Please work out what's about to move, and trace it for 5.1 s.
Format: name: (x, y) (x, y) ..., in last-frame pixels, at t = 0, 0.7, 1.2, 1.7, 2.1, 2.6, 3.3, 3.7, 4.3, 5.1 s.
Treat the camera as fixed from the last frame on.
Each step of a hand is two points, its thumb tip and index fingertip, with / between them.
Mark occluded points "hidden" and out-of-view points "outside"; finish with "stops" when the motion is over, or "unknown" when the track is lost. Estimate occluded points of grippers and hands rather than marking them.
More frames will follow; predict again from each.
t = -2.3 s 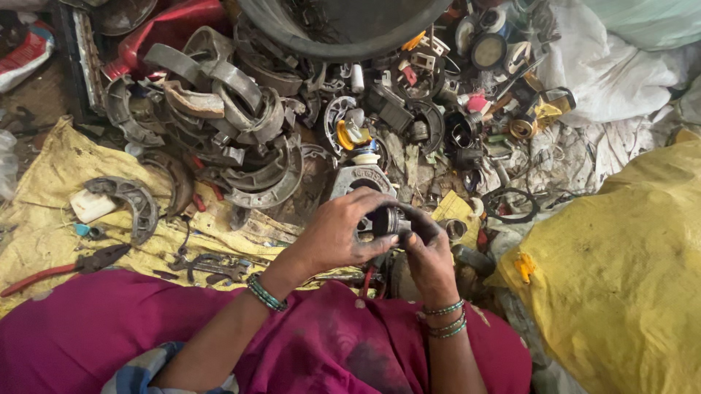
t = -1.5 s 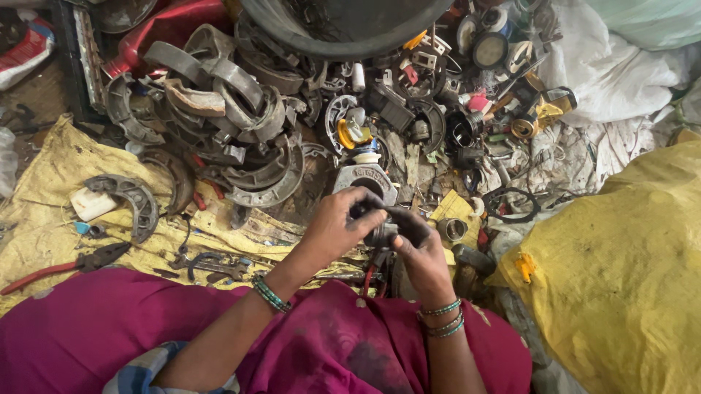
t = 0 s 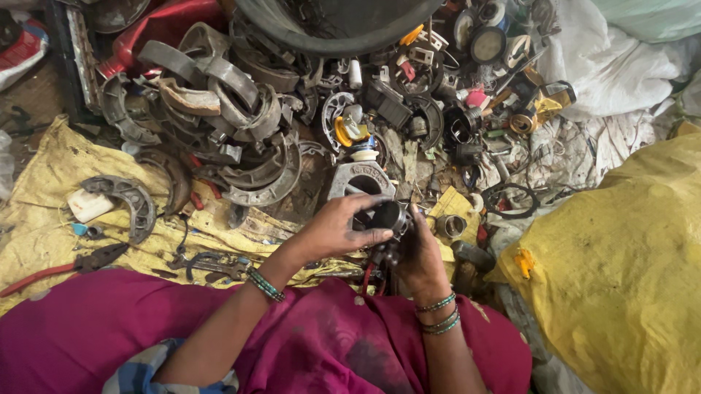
small metal piston: (390, 220) (384, 225) (391, 221) (400, 223) (393, 222) (391, 224) (392, 232) (385, 235) (382, 223) (381, 224)
left hand: (389, 236)/(388, 202) (385, 211)/(374, 207) (383, 223)/(378, 209) (391, 230)/(383, 211) (390, 227)/(380, 200) (387, 231)/(387, 201) (388, 239)/(395, 218) (380, 245)/(389, 222) (374, 220)/(372, 211) (363, 219)/(364, 198)
right hand: (417, 209)/(394, 211) (408, 216)/(398, 209) (417, 214)/(400, 212) (424, 214)/(407, 211) (412, 218)/(396, 210) (414, 215)/(396, 211) (408, 222)/(394, 209) (401, 225)/(394, 210) (388, 230)/(390, 204) (379, 252)/(388, 208)

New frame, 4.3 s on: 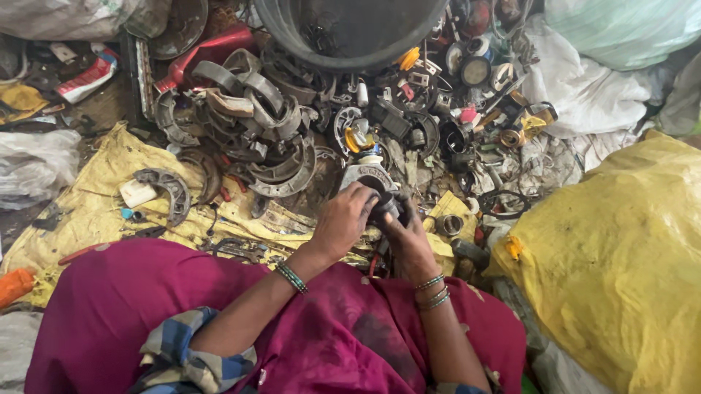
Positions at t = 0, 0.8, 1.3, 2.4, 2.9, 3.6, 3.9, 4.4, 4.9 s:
left hand: (376, 201)/(374, 194) (366, 206)/(367, 189) (371, 205)/(372, 195) (374, 232)/(385, 179) (387, 236)/(389, 190) (384, 236)/(382, 192) (386, 242)/(383, 198) (387, 234)/(382, 197) (386, 235)/(384, 199)
right hand: (389, 216)/(391, 195) (381, 233)/(388, 195) (380, 233)/(387, 194) (404, 218)/(403, 189) (412, 217)/(405, 206) (396, 228)/(389, 205) (396, 232)/(390, 208) (397, 231)/(389, 211) (394, 237)/(391, 205)

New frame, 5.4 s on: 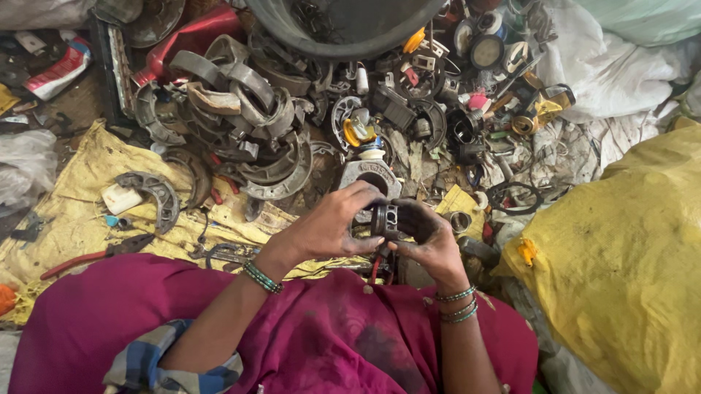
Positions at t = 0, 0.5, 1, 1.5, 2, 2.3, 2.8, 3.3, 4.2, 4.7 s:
left hand: (381, 243)/(382, 200) (369, 245)/(376, 197) (370, 245)/(373, 201) (377, 242)/(376, 198) (371, 242)/(369, 206) (379, 243)/(382, 197) (380, 242)/(382, 195) (382, 242)/(381, 205) (386, 252)/(382, 199) (391, 250)/(389, 199)
right hand: (390, 246)/(397, 202) (381, 248)/(389, 205) (379, 246)/(389, 203) (384, 242)/(392, 202) (382, 242)/(391, 202) (388, 236)/(393, 205) (389, 238)/(393, 206) (390, 238)/(395, 206) (402, 230)/(400, 207) (410, 223)/(406, 207)

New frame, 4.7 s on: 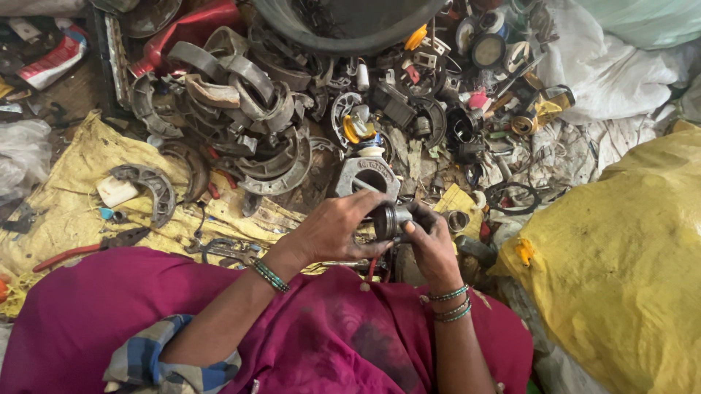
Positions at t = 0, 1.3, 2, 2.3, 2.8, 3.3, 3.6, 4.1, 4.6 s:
small metal piston: (392, 221) (382, 220) (380, 222) (380, 227) (388, 222) (389, 222) (403, 210) (411, 206) (406, 214)
left hand: (391, 248)/(390, 197) (369, 243)/(375, 199) (370, 246)/(374, 201) (376, 254)/(375, 210) (383, 235)/(387, 206) (359, 220)/(382, 212) (369, 217)/(378, 208) (381, 235)/(389, 227) (387, 213)/(386, 202)
right hand: (409, 222)/(405, 206) (382, 246)/(391, 205) (380, 244)/(388, 209) (384, 243)/(385, 214) (403, 223)/(407, 204) (408, 218)/(395, 206) (430, 200)/(416, 200) (432, 201)/(417, 197) (430, 201)/(410, 204)

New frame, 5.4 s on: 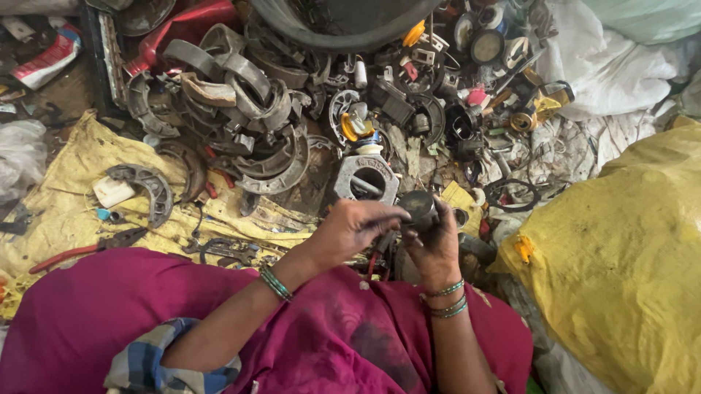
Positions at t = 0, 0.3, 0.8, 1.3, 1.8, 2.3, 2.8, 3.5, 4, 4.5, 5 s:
small metal piston: (416, 210) (413, 202) (408, 205) (382, 209) (392, 213) (418, 212) (401, 208) (395, 223) (395, 224) (383, 217) (384, 222)
thin dark piston ring: (386, 221) (376, 218) (376, 224) (361, 190) (303, 138) hidden hidden hidden hidden hidden hidden
left hand: (396, 224)/(406, 216) (388, 216)/(399, 204) (392, 218)/(398, 204) (364, 188)/(374, 184) (327, 155)/(326, 144) (371, 92)/(346, 74) (380, 237)/(394, 183) (396, 242)/(401, 201) (395, 247)/(401, 201) (393, 230)/(383, 201) (382, 205)/(380, 194)
right hand: (439, 197)/(423, 196) (437, 195)/(428, 195) (431, 199)/(417, 197) (386, 223)/(387, 196) (379, 227)/(383, 199) (402, 218)/(411, 196) (402, 222)/(408, 191) (418, 231)/(397, 206) (423, 212)/(405, 214) (386, 247)/(391, 200) (383, 243)/(385, 204)

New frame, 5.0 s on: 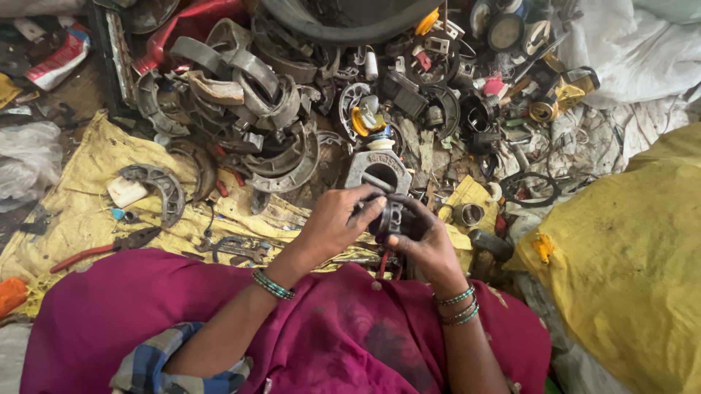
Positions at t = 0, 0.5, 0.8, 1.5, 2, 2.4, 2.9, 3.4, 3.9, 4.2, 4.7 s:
left hand: (386, 202)/(385, 190) (393, 236)/(394, 191) (394, 243)/(395, 198) (383, 245)/(381, 199) (382, 242)/(381, 196) (381, 244)/(391, 194) (385, 221)/(384, 188) (376, 201)/(382, 182) (386, 224)/(388, 195) stops
right hand: (388, 241)/(391, 199) (420, 222)/(393, 213) (418, 218)/(399, 208) (409, 213)/(398, 217) (406, 212)/(396, 216) (416, 203)/(395, 208) (388, 241)/(398, 191) (385, 238)/(400, 191) (407, 227)/(401, 204) (413, 217)/(401, 198) (423, 205)/(395, 207)

